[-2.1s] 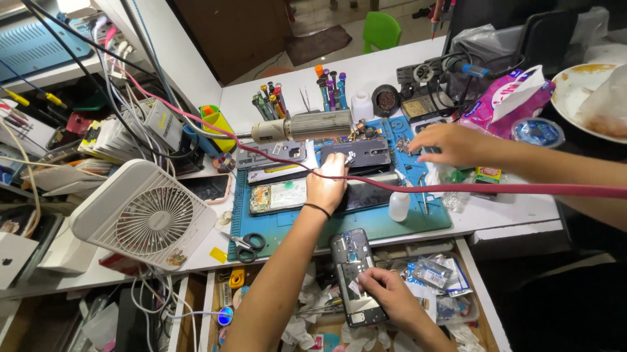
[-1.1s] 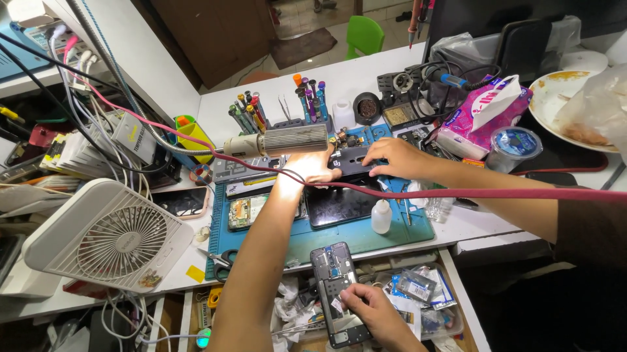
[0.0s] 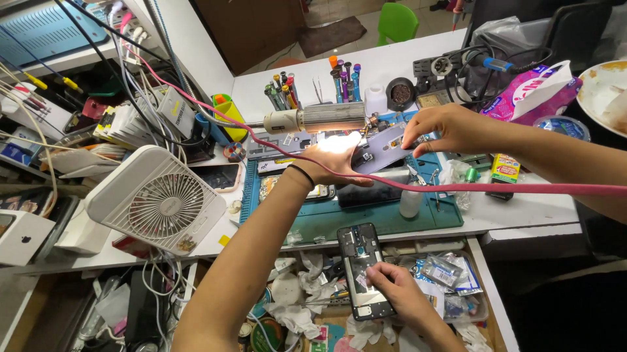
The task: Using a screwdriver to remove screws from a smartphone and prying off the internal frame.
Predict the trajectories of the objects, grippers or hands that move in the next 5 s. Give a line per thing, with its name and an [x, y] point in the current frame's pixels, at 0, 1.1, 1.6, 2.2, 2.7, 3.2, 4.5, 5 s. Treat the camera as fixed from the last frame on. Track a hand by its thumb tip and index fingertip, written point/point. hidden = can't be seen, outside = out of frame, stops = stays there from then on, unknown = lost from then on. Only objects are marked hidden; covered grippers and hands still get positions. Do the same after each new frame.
dark purple phone back cover: [378, 152] [348, 194] [338, 215] [334, 218] [334, 221] [329, 227] [167, 83] [189, 122]
black precision screwdriver: hidden hidden hidden hidden hidden hidden [87, 23] [130, 55]
left hand: [374, 183]/[356, 148] [337, 227]/[323, 195] [327, 242]/[314, 211] [322, 245]/[310, 214] [324, 242]/[315, 213] [313, 252]/[307, 216] [157, 114]/[96, 52] [183, 161]/[161, 106]

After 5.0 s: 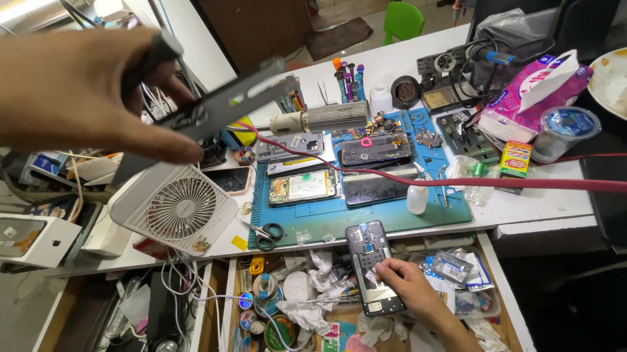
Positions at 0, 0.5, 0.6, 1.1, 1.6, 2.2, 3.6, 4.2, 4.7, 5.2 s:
dark purple phone back cover: [201, 115] [271, 219] [288, 215] [377, 182] stops
black precision screwdriver: [149, 61] hidden hidden hidden hidden [288, 156] [340, 278] [339, 278] [340, 275] [317, 229]
left hand: [197, 156]/[176, 107] [260, 260]/[243, 219] [277, 253]/[255, 215] [371, 206]/[364, 165] [379, 202]/[366, 165] [293, 158]/[285, 163] [370, 281]/[348, 286] [370, 281]/[347, 287] [346, 277]/[334, 261] [320, 236]/[320, 227]
right hand: [376, 264]/[378, 283] [376, 265]/[378, 282] [376, 264]/[378, 283] [377, 263]/[379, 280] [376, 263]/[379, 280] [376, 263]/[378, 281] [350, 179]/[359, 187] [385, 213]/[392, 185] [374, 263]/[360, 263] [380, 263]/[367, 263]

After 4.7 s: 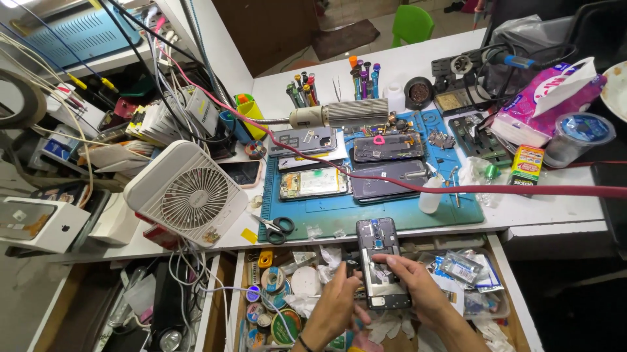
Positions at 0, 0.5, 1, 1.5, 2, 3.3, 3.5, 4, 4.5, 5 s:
opened smartphone with exposed internal frame: [383, 263] [387, 265] [399, 258] stops
teal phone back cover with grey inner side: [302, 141] [302, 141] [302, 141] [302, 141] [302, 141] [339, 216] [340, 217] [327, 216] [333, 219] [336, 220]
black precision screwdriver: [351, 271] [328, 225] [332, 214] stops
left hand: [358, 273]/[344, 258] [331, 232]/[332, 223] [305, 171]/[306, 153] [291, 158]/[301, 112] [296, 156]/[301, 109] [341, 247]/[349, 205] [349, 247]/[353, 210] [342, 246]/[339, 212] [319, 235]/[341, 218] [324, 238]/[342, 221]
right hand: [386, 260]/[371, 260] [391, 261]/[377, 261] [401, 254]/[387, 255] [402, 252]/[385, 256] [401, 251]/[386, 254] stops

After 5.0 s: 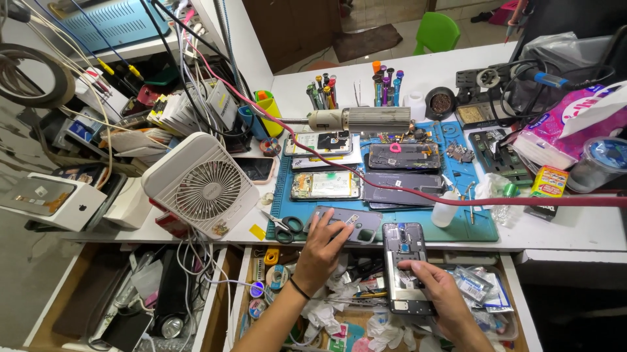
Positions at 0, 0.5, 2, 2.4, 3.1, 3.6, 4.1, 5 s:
teal phone back cover with grey inner side: [346, 225] [344, 226] [343, 225] [343, 222] [319, 202] [302, 193] [285, 180] [275, 204]
left hand: [332, 241]/[352, 227] [345, 243]/[348, 230] [336, 238]/[344, 227] [338, 237]/[341, 223] [313, 214]/[311, 203] [293, 199]/[294, 208] [277, 181]/[276, 197] [273, 190]/[281, 202]

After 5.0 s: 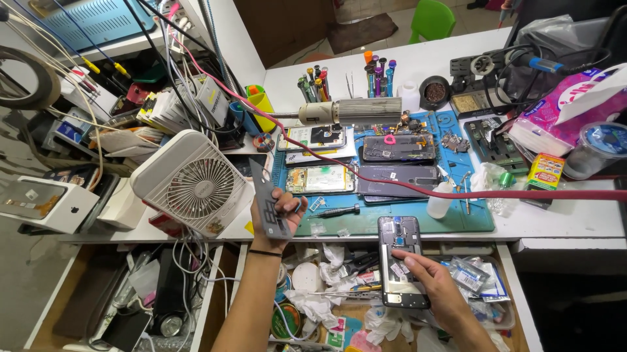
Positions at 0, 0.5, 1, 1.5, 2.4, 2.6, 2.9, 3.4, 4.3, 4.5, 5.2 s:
teal phone back cover with grey inner side: [268, 200] [291, 217] [311, 217] [325, 239] [371, 270] [360, 279] [358, 279] [355, 272] [352, 274] [363, 270] [439, 228]
left hand: [267, 186]/[275, 198] [290, 198]/[302, 211] [307, 196]/[322, 208] [297, 232]/[327, 230] [340, 249]/[367, 250] [322, 270]/[361, 255] [306, 269]/[347, 248] [403, 306]/[394, 290] [402, 278]/[405, 282] [413, 308]/[403, 309] [297, 204]/[299, 203]
right hand: [405, 260]/[390, 251] [405, 260]/[391, 251] [405, 260]/[391, 252] [402, 268]/[392, 283] [404, 268]/[395, 278] [402, 269]/[391, 278] [400, 270]/[389, 278] [399, 267]/[400, 284] [403, 268]/[393, 277] [406, 265]/[388, 270] [417, 265]/[421, 281]

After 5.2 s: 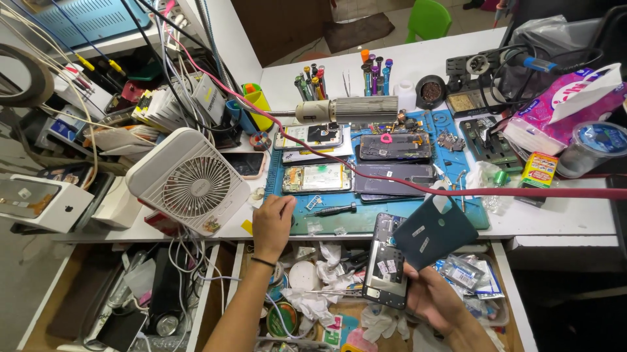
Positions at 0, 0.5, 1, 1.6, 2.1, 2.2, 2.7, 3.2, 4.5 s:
small silver SIM tray: [315, 202] [315, 202] [312, 201] [312, 200] [312, 201] [310, 200] [295, 201] [315, 201] hidden
left hand: [293, 202]/[294, 202] [297, 198]/[296, 209] [312, 203]/[306, 208] [316, 204]/[306, 208] [306, 206]/[303, 207] [304, 204]/[301, 207] [293, 202]/[287, 205] [308, 199]/[317, 197] [301, 203]/[316, 203]

